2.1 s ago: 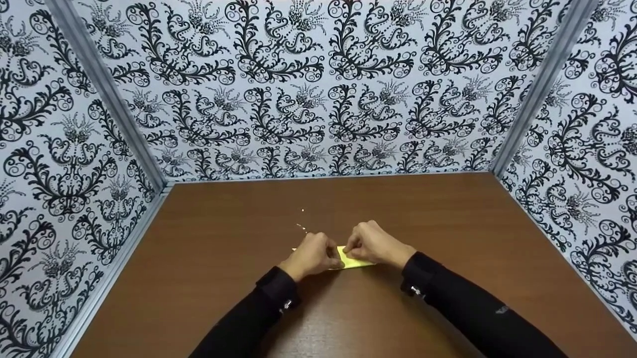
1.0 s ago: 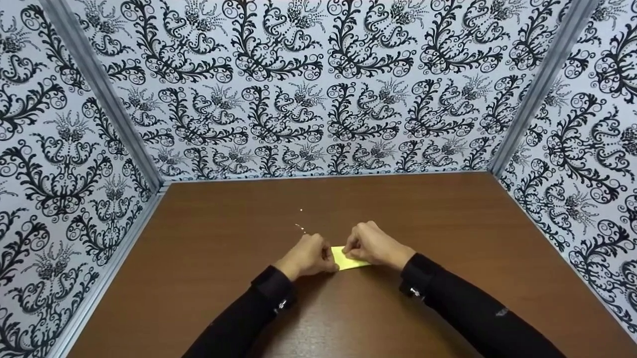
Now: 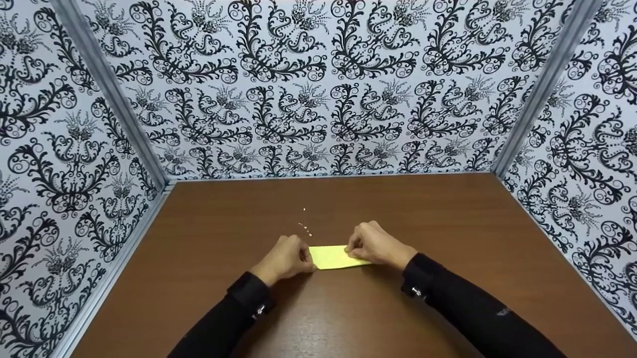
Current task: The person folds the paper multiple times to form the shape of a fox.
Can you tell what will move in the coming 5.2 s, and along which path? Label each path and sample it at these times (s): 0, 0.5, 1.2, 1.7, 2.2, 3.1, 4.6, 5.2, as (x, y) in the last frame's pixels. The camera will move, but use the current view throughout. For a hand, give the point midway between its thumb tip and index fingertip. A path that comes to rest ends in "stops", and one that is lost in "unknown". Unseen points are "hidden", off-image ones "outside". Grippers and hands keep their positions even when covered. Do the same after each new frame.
left hand: (315, 272) (324, 259) (334, 269) stops
right hand: (349, 255) (350, 255) (350, 256) (348, 255) (345, 267) (347, 268) (370, 267) (376, 266)

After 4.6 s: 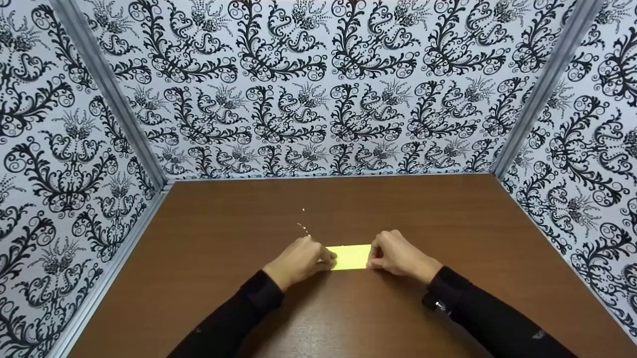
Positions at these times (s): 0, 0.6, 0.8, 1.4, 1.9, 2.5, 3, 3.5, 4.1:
left hand: (335, 270) (334, 270) (334, 269) (334, 268) (337, 266) (341, 253) (340, 252) (335, 254) (309, 251)

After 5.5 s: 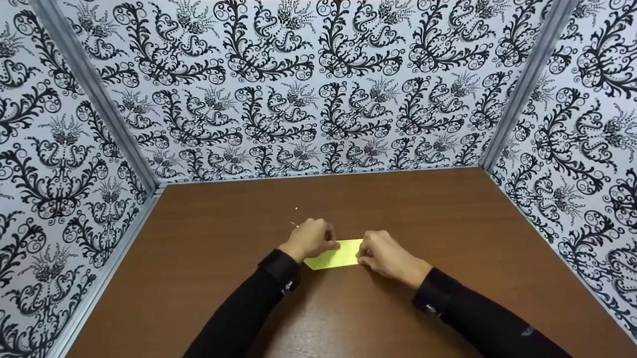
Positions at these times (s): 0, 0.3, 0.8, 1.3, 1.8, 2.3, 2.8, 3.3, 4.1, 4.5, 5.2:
yellow folded paper: (339, 254) (339, 253) (336, 227) (335, 203) (341, 206) (339, 207) (337, 209) (337, 212) (340, 218) (338, 221) (333, 219)
left hand: (338, 250) (339, 247) (330, 227) (323, 208) (329, 211) (330, 215) (333, 217) (332, 218) (335, 224) (334, 226) (328, 221)
right hand: (360, 262) (359, 260) (360, 233) (356, 211) (343, 224) (344, 222) (344, 217) (347, 212) (356, 204) stops

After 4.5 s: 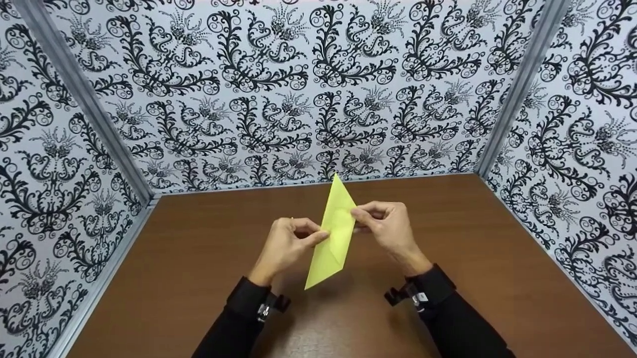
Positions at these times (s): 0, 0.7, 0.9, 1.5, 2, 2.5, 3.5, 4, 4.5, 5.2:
yellow folded paper: (334, 232) (329, 230) (327, 230) (328, 255) (332, 267) stops
left hand: (330, 236) (324, 232) (322, 232) (324, 250) (324, 262) (326, 266) (329, 277) (331, 283) (331, 278) (328, 277)
right hand: (354, 213) (351, 217) (352, 216) (354, 224) (358, 247) (364, 257) (364, 257) (370, 254) stops

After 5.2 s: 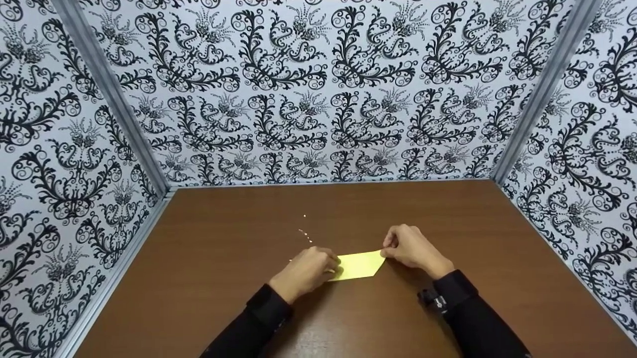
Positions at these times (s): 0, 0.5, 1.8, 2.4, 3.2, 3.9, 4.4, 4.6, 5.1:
right hand: (386, 254) (381, 254) (364, 279) (357, 289) (355, 291) (355, 293) (360, 280) (365, 265) (352, 261)

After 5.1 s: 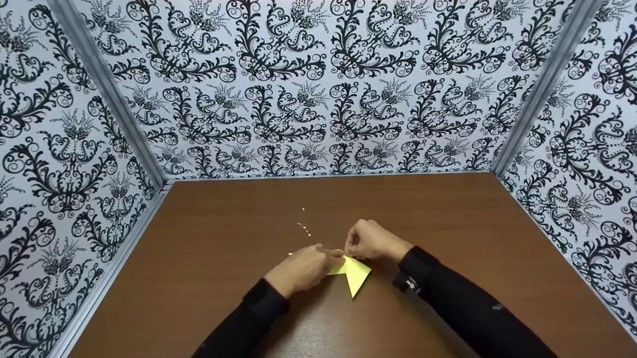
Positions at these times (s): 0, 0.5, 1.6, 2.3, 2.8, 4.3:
yellow folded paper: (347, 267) (347, 267) (348, 266) (349, 267) (345, 266) (335, 262)
left hand: (335, 269) (334, 269) (334, 268) (336, 270) (339, 268) (305, 261)
right hand: (351, 255) (351, 256) (375, 272) (364, 260) (352, 265) (360, 269)

